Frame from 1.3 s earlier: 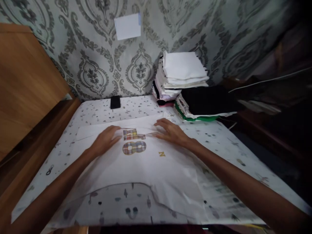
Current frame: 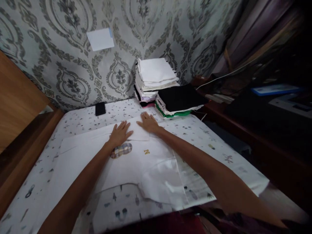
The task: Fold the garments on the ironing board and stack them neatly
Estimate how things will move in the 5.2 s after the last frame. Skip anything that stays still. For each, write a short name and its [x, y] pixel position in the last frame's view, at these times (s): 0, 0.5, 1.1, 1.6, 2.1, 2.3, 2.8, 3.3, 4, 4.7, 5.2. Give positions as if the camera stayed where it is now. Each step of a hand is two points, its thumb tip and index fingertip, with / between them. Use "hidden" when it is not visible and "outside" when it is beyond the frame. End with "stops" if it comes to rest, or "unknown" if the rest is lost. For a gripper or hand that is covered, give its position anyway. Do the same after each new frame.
white T-shirt with plaid print: [122, 158] [122, 159] [118, 163] [112, 146] [119, 144] [119, 147] [122, 146] [122, 142] [120, 141] [119, 144] [117, 144]
left hand: [131, 132]/[129, 124] [118, 166]/[119, 151] [64, 205]/[73, 195] [69, 158]/[70, 161] [119, 135]/[119, 133] [143, 126]/[142, 126] [148, 120]/[144, 121] [143, 128]/[137, 128] [148, 133]/[149, 126] [129, 128]/[127, 130] [126, 136]/[124, 136]
right hand: [138, 122]/[141, 115] [172, 170]/[164, 160] [181, 197]/[170, 192] [151, 120]/[154, 125] [172, 135]/[169, 138] [168, 143]/[168, 144] [170, 144]/[171, 146] stops

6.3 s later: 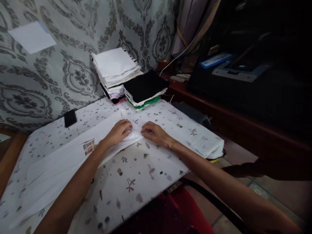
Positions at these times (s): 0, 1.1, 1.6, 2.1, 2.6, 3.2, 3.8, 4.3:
white T-shirt with plaid print: [88, 155] [85, 157] [85, 156] [82, 158] [83, 159] [85, 156] [89, 153] [93, 153]
left hand: [130, 130]/[133, 129] [97, 151]/[92, 155] [99, 156]/[100, 153] [63, 174]/[63, 175] [12, 208]/[15, 205] [19, 202]/[17, 206] [78, 140]/[83, 138] [117, 125]/[117, 118]
right hand: [143, 133]/[141, 135] [139, 135]/[142, 138] [141, 136]/[144, 138] [135, 136]/[136, 134] [90, 159]/[86, 160] [90, 160]/[85, 163] [122, 110]/[122, 113] [119, 109]/[120, 111]

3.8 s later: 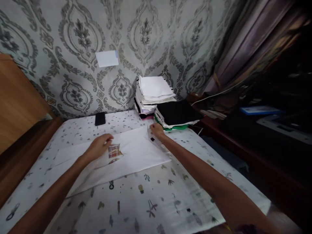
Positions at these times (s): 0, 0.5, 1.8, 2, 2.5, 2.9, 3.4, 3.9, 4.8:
left hand: [111, 141]/[113, 140] [144, 139]/[144, 132] [109, 154]/[107, 145] [103, 152]/[97, 146] [64, 162]/[59, 167] [67, 160]/[67, 152] [74, 176]/[76, 163] [73, 177]/[76, 162] [62, 151]/[57, 150]
right hand: [151, 126]/[150, 129] [147, 124]/[147, 126] [108, 142]/[108, 144] [108, 143]/[108, 145] [106, 145]/[106, 147] [101, 151]/[100, 146] [98, 173]/[94, 165] [129, 168]/[126, 158] [45, 206]/[47, 203]

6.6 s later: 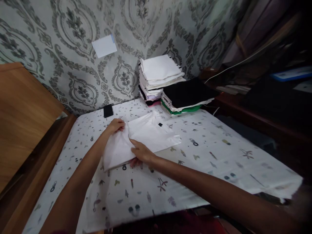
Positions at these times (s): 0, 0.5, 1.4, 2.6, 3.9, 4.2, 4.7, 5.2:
white T-shirt with plaid print: [139, 138] [138, 139] [139, 137] [138, 139] [138, 138] [138, 137] [138, 137] [150, 133]
left hand: [126, 124]/[124, 125] [124, 123]/[122, 125] [128, 143]/[126, 133] [107, 152]/[106, 149] [102, 174]/[103, 160] [101, 152]/[98, 148] unknown
right hand: [131, 150]/[129, 140] [131, 152]/[128, 142] [121, 132]/[118, 129] [119, 135]/[120, 128] [115, 144]/[117, 135] [118, 136]/[118, 131] [136, 119]/[127, 120] [163, 115]/[142, 120]

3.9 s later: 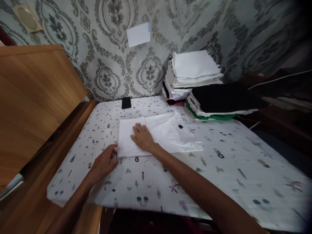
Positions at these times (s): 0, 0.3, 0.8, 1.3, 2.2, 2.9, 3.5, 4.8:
white T-shirt with plaid print: [155, 135] [155, 134] [155, 134] [170, 132] [177, 131] [172, 135] [177, 133] [172, 137]
left hand: [116, 159]/[118, 147] [118, 139]/[115, 136] unknown
right hand: [131, 136]/[133, 128] [136, 128]/[135, 124] [157, 116]/[147, 114] [189, 117]/[163, 118] unknown

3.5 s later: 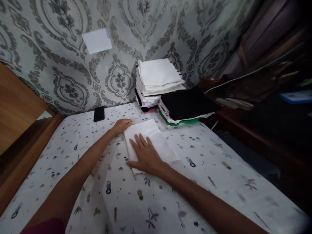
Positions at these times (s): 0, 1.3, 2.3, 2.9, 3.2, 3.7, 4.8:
white T-shirt with plaid print: [150, 144] [145, 151] [150, 149] [135, 160] [152, 120] [163, 67] [159, 72]
left hand: [133, 122]/[129, 128] [132, 190]/[134, 192] [139, 163]/[134, 162] [122, 166]/[115, 153] [133, 123]/[125, 110] [150, 70]/[146, 62] [144, 88]/[142, 82]
right hand: [126, 163]/[130, 140] [127, 136]/[125, 129] [146, 128]/[143, 125] [150, 140]/[149, 139] [175, 106]/[170, 106] [182, 63]/[179, 62] [159, 72]/[161, 65]

